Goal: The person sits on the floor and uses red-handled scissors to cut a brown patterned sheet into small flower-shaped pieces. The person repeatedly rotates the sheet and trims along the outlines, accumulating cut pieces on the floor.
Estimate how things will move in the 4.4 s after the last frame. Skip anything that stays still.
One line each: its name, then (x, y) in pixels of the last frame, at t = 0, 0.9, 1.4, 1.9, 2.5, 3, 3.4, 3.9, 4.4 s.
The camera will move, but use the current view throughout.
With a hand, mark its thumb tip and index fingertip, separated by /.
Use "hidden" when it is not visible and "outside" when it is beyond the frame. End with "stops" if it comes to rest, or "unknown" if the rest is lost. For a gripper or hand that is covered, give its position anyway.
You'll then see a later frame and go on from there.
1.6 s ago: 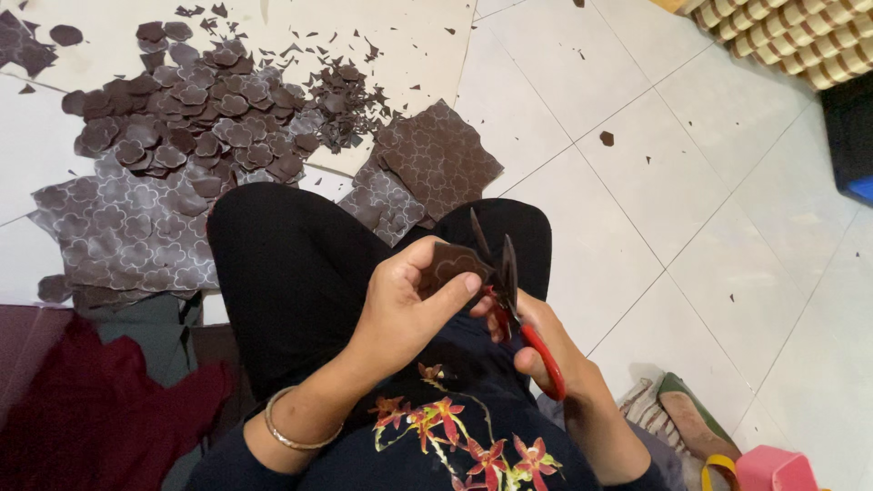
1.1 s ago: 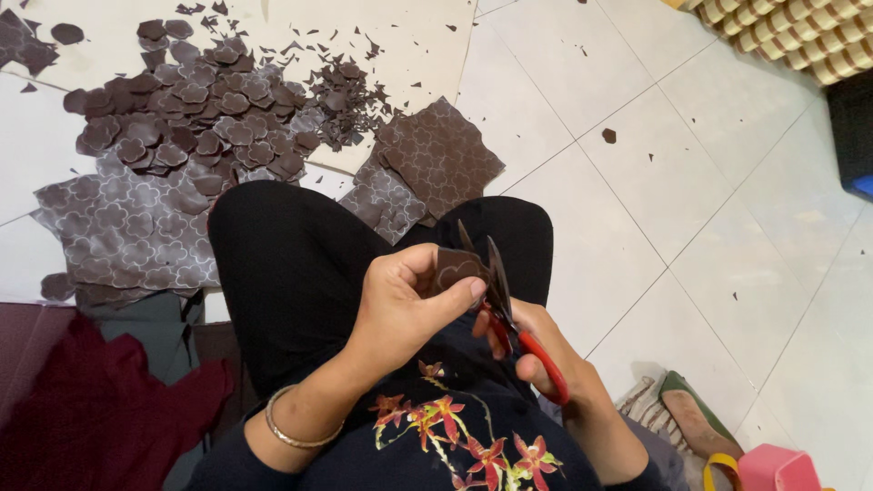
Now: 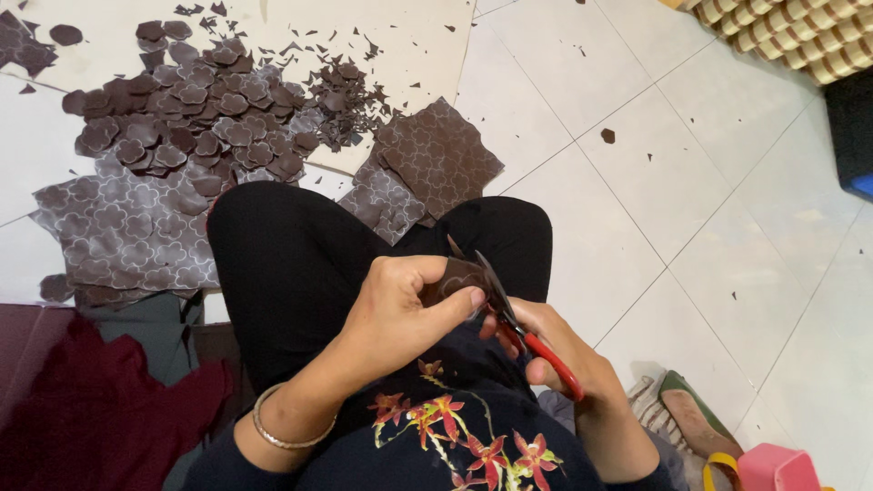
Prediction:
red-handled scissors: (505, 316) (508, 328) (509, 316) (524, 275) (526, 264) (500, 305) (500, 308) (507, 312) (507, 304)
small brown flower-patterned piece: (457, 280) (462, 286) (464, 275) (459, 264) (452, 249) (472, 266) (474, 272) (467, 268) (467, 263)
left hand: (477, 295)/(479, 299) (480, 303)/(475, 308) (483, 293)/(481, 298) (473, 283)/(469, 276) (470, 263)/(463, 262) (485, 280)/(480, 286) (487, 287)/(476, 297) (485, 283)/(472, 291) (484, 282)/(465, 289)
right hand: (548, 369)/(492, 333) (558, 376)/(483, 337) (556, 358)/(500, 341) (509, 317)/(499, 297) (506, 302)/(484, 264) (514, 354)/(466, 300) (525, 355)/(477, 317) (539, 358)/(491, 326) (537, 352)/(496, 323)

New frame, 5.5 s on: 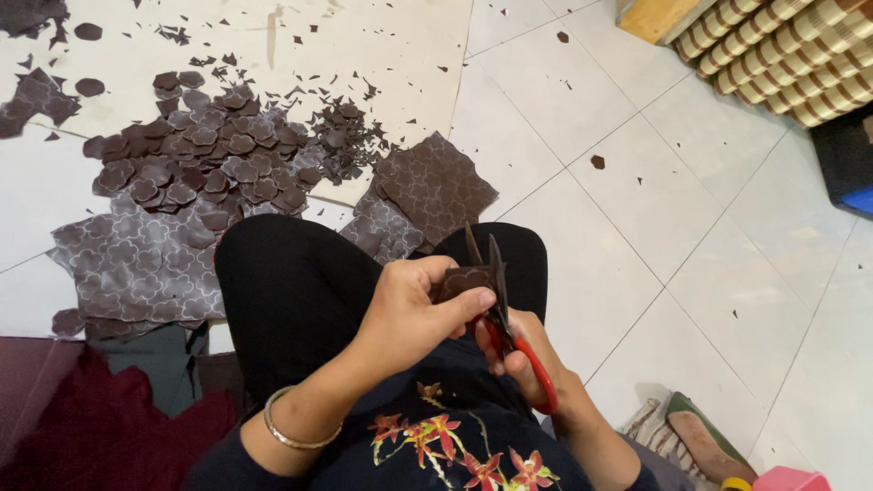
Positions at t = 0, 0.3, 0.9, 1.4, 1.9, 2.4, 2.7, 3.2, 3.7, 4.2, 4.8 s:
red-handled scissors: (501, 318) (501, 320) (513, 326) (523, 324) (529, 315) (539, 274) (559, 266) (548, 268) (528, 283) (496, 324) (496, 328)
small brown flower-patterned piece: (467, 282) (468, 286) (461, 292) (458, 288) (444, 277) (469, 279) (486, 284) (477, 277) (457, 277) (463, 285) (462, 288)
left hand: (488, 294)/(474, 306) (491, 298)/(479, 310) (480, 309)/(462, 312) (478, 306)/(464, 304) (463, 295)/(448, 293) (488, 290)/(479, 283) (482, 297)/(483, 294) (460, 277)/(466, 268) (464, 287)/(459, 269) (471, 297)/(461, 273) (473, 295)/(464, 277)
right hand: (526, 361)/(480, 340) (528, 364)/(479, 344) (547, 369)/(511, 345) (551, 367)/(531, 346) (558, 355)/(532, 337) (491, 301)/(489, 281) (509, 282)/(512, 265) (498, 291)/(500, 272) (521, 316)/(489, 284) (505, 364)/(469, 328) (515, 370)/(472, 338)

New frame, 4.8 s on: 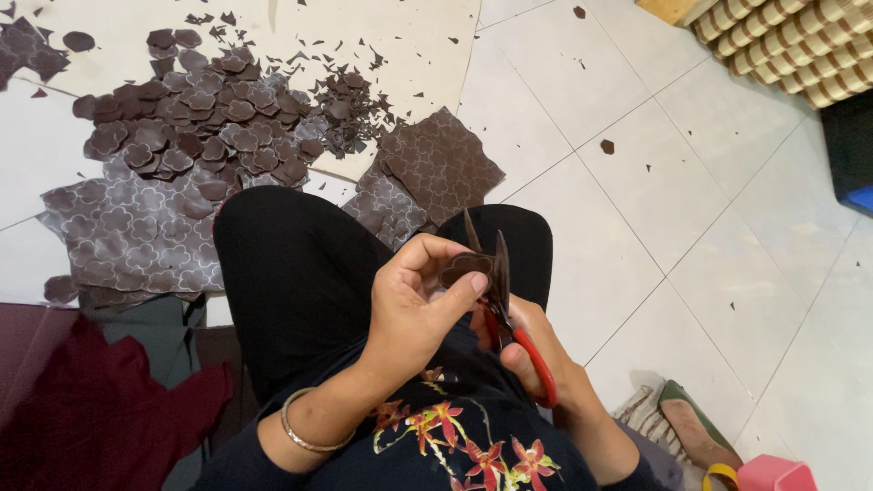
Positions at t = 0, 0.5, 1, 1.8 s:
left hand: (479, 278)/(470, 260) (475, 278)/(466, 262) (479, 279)/(468, 264) (480, 280)/(473, 277)

